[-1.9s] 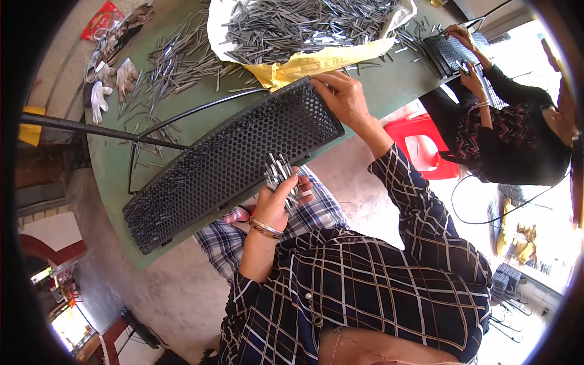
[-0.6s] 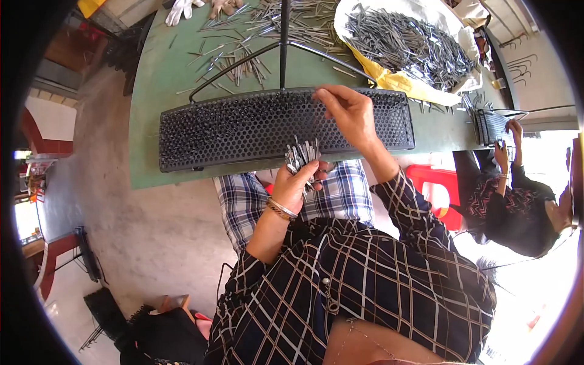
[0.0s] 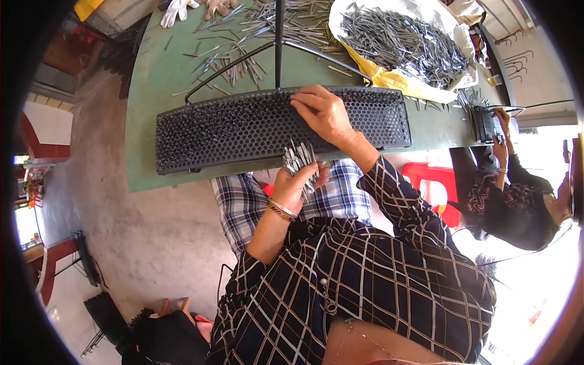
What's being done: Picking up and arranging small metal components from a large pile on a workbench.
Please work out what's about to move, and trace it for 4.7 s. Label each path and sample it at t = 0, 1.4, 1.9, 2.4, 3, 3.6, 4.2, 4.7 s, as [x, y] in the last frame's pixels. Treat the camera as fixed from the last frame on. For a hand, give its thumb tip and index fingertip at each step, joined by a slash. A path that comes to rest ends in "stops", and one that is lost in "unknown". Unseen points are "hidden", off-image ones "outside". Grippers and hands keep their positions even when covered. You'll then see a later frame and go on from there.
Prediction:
right hand: [299, 103]/[298, 95] [309, 94]/[308, 88] [311, 96]/[308, 88] [309, 98]/[307, 90] [308, 104]/[307, 95] [318, 141]/[317, 142] [323, 93]/[323, 89] [318, 95]/[319, 89]

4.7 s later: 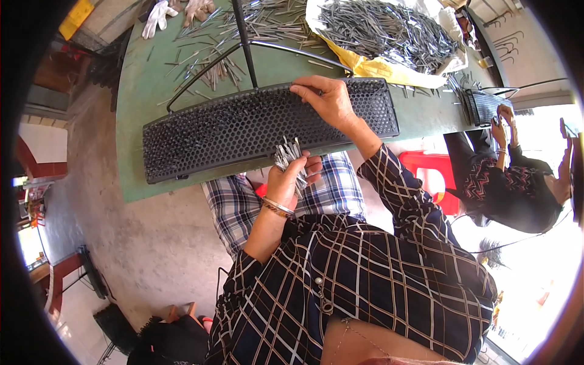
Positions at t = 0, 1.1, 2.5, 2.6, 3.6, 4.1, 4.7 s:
bundle of thin metal strips: [289, 158] [289, 154] [303, 156] [302, 157] [297, 157] [300, 155] [303, 155]
thin metal strip: hidden hidden [311, 119] [319, 94] hidden hidden hidden
left hand: [302, 157]/[307, 155] [304, 153]/[308, 145] [315, 157]/[319, 153] [315, 158]/[318, 154] [312, 156]/[313, 152] [313, 151]/[317, 148] [317, 154]/[320, 152]
right hand: [296, 91]/[297, 84] [302, 134]/[302, 134] [317, 108]/[315, 105] [325, 85]/[324, 80] [310, 110]/[312, 102] [326, 111]/[323, 103] [312, 100]/[312, 92]

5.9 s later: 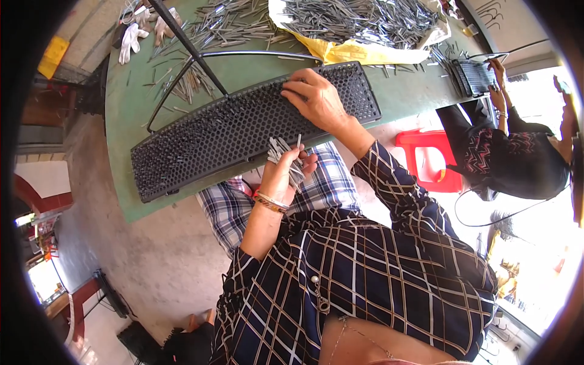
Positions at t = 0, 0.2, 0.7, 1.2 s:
thin metal strip: [299, 142] [295, 143] [300, 79] hidden
right hand: [289, 91]/[290, 83] [293, 131]/[294, 124] [306, 75]/[306, 70] [290, 87]/[291, 80]

